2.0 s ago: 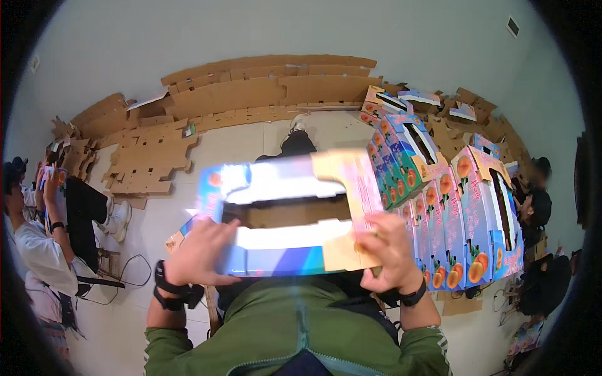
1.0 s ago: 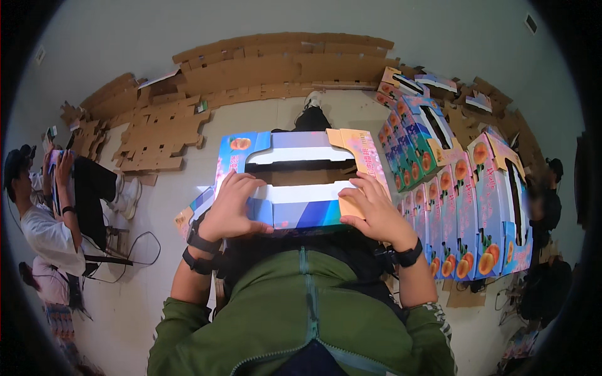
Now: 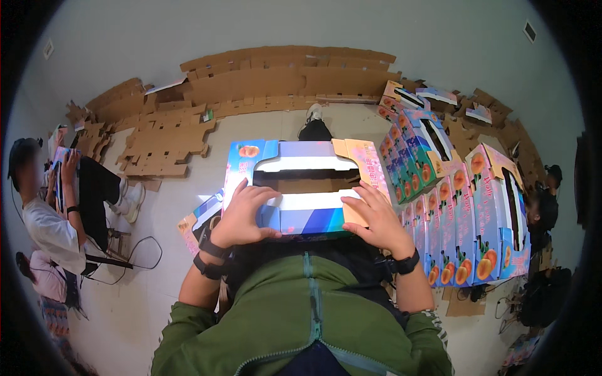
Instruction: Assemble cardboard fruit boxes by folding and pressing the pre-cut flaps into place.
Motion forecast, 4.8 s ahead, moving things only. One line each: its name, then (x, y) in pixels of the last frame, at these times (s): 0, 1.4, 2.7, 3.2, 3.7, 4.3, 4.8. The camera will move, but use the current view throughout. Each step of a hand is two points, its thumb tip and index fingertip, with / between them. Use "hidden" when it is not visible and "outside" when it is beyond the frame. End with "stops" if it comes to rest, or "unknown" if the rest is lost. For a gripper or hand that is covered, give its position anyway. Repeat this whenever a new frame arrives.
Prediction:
peach-print cardboard fruit box: (306, 186) (315, 205) (316, 208) (316, 201) (312, 182) stops
left hand: (279, 239)/(276, 195) (276, 225)/(259, 168) (275, 223)/(268, 179) (277, 211)/(279, 170) (296, 213)/(285, 179) (296, 224)/(285, 182) (302, 223)/(283, 180)
right hand: (345, 227)/(346, 199) (353, 221)/(370, 182) (356, 224)/(375, 188) (361, 213)/(370, 170) (347, 194)/(349, 191) (336, 203)/(348, 198) (337, 200)/(350, 194)

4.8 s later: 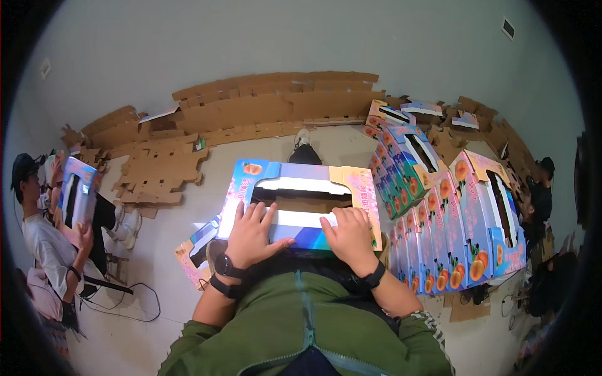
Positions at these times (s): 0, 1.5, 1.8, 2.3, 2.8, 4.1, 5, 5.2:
peach-print cardboard fruit box: (303, 204) (301, 192) (320, 189) (322, 191) (409, 104) (504, 201) stops
left hand: (292, 243)/(272, 204) (304, 267)/(299, 211) (340, 275)/(345, 239) (295, 258)/(298, 255) (294, 262)/(296, 258) (302, 270)/(301, 261) (238, 239)/(240, 236) (203, 220)/(201, 224)
right hand: (324, 220)/(336, 213) (344, 169)/(348, 164) (293, 229)/(310, 207) (292, 238)/(295, 199) (453, 140)/(458, 112) (510, 235)/(521, 202) (514, 229)/(523, 196) (517, 230)/(523, 199)

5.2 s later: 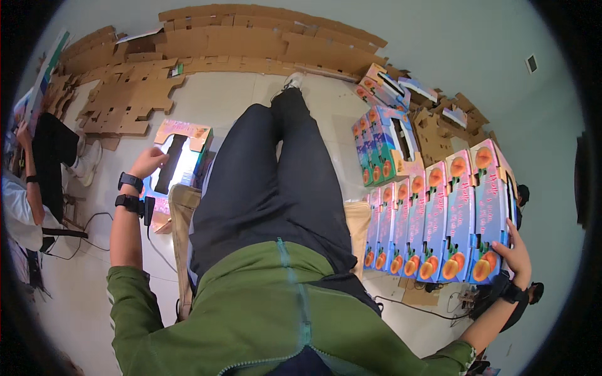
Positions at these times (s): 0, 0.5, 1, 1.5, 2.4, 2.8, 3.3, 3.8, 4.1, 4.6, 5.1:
peach-print cardboard fruit box: (175, 160) (174, 168) (164, 177) (155, 150) (153, 181) (151, 189) (157, 191) (146, 132) (205, 130) (270, 198) (270, 202)
left hand: (169, 157)/(167, 161) (182, 196)/(171, 186) (168, 202)/(156, 190) (160, 189)/(140, 169) (157, 209)/(145, 197) (159, 215)/(147, 201) (160, 218)/(146, 203) (148, 185)/(128, 152) (171, 215)/(155, 156) (219, 256)/(237, 205) (239, 253)/(243, 211)
right hand: (496, 247)/(508, 220) (376, 272)/(377, 268) (374, 288)/(374, 289) (386, 269)/(381, 268) (389, 265)/(382, 260) (370, 275)/(359, 267) (370, 259)/(368, 250) (341, 244)/(337, 246) (371, 218)/(371, 213) (293, 243)/(296, 207) (288, 238)/(296, 207)

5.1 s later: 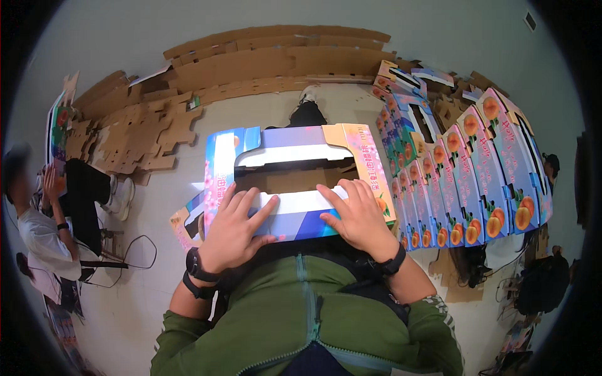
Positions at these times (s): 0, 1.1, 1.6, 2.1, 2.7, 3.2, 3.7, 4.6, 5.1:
peach-print cardboard fruit box: (296, 180) (308, 167) (319, 168) (313, 179) (316, 164) (309, 175) (301, 179) (304, 176) (303, 147)
left hand: (276, 241)/(275, 199) (327, 233)/(333, 201) (299, 212)/(297, 190) (285, 233)/(298, 202) (331, 201)/(321, 172) (295, 172)/(289, 142) (282, 237)/(283, 180) (290, 233)/(284, 181) (303, 202)/(285, 159)
right hand: (321, 218)/(323, 187) (330, 155)/(332, 143) (314, 205)/(324, 209) (327, 221)/(336, 222) (310, 226)/(334, 180) (345, 236)/(343, 184) (335, 239)/(341, 190) (329, 235)/(337, 188) (363, 163)/(364, 143)

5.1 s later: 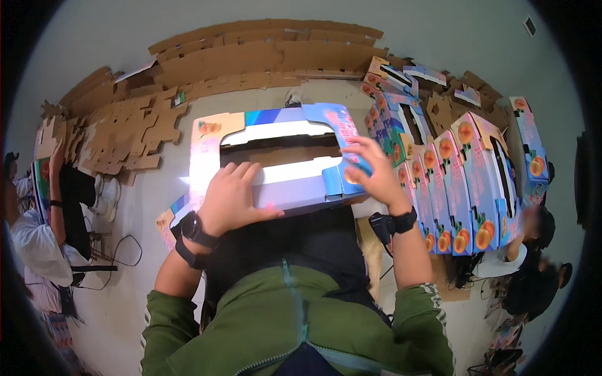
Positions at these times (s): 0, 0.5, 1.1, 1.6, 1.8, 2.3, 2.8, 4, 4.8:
peach-print cardboard fruit box: (280, 158) (278, 135) (285, 138) (287, 134) (289, 133) (290, 130) (295, 131) (263, 181) (239, 182)
short stack of fruit boxes: (397, 125) (400, 127) (398, 127) (369, 122) (363, 132) (367, 124) (376, 133) (376, 133) (350, 171)
tall stack of fruit boxes: (456, 190) (456, 190) (456, 190) (456, 190) (456, 190) (456, 190) (456, 190) (440, 184) (444, 195)
left hand: (279, 218)/(261, 171) (288, 193)/(258, 151) (295, 195)/(263, 155) (297, 194)/(265, 152) (297, 192)/(267, 150) (298, 190)/(270, 148) (298, 187)/(269, 147) (258, 244)/(234, 200) (247, 243)/(214, 198)
right hand: (345, 175)/(347, 153) (398, 144)/(411, 135) (396, 157)/(407, 138) (355, 154)/(365, 139) (343, 168)/(351, 151) (337, 160)/(336, 147) (405, 247)/(399, 251) (395, 226)/(402, 225) (323, 194)/(328, 188)

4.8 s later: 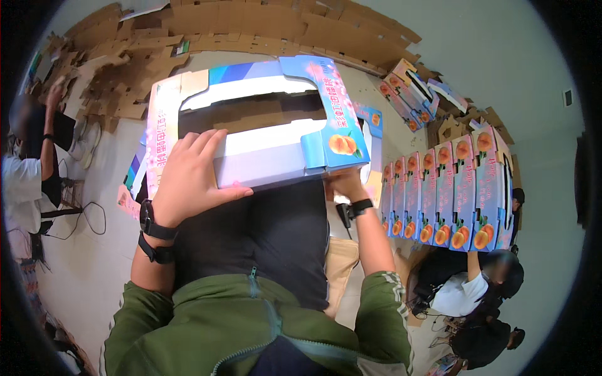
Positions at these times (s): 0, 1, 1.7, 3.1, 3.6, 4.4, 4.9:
peach-print cardboard fruit box: (254, 120) (253, 114) (254, 121) (257, 108) (241, 175) (245, 169) (245, 169)
short stack of fruit boxes: (367, 150) (376, 184) (378, 179) (388, 192) stops
left hand: (244, 193)/(221, 132) (241, 187)/(219, 126) (247, 194)/(231, 128) (263, 182)/(251, 124) (205, 236)/(221, 176) (324, 284)/(325, 243) (314, 273)/(327, 237)
right hand: (331, 175)/(337, 171) (348, 210)/(377, 186) (349, 211)/(374, 181) (371, 206)/(373, 204) (267, 241)/(290, 181) (308, 130)/(312, 129) (322, 145)/(327, 144)

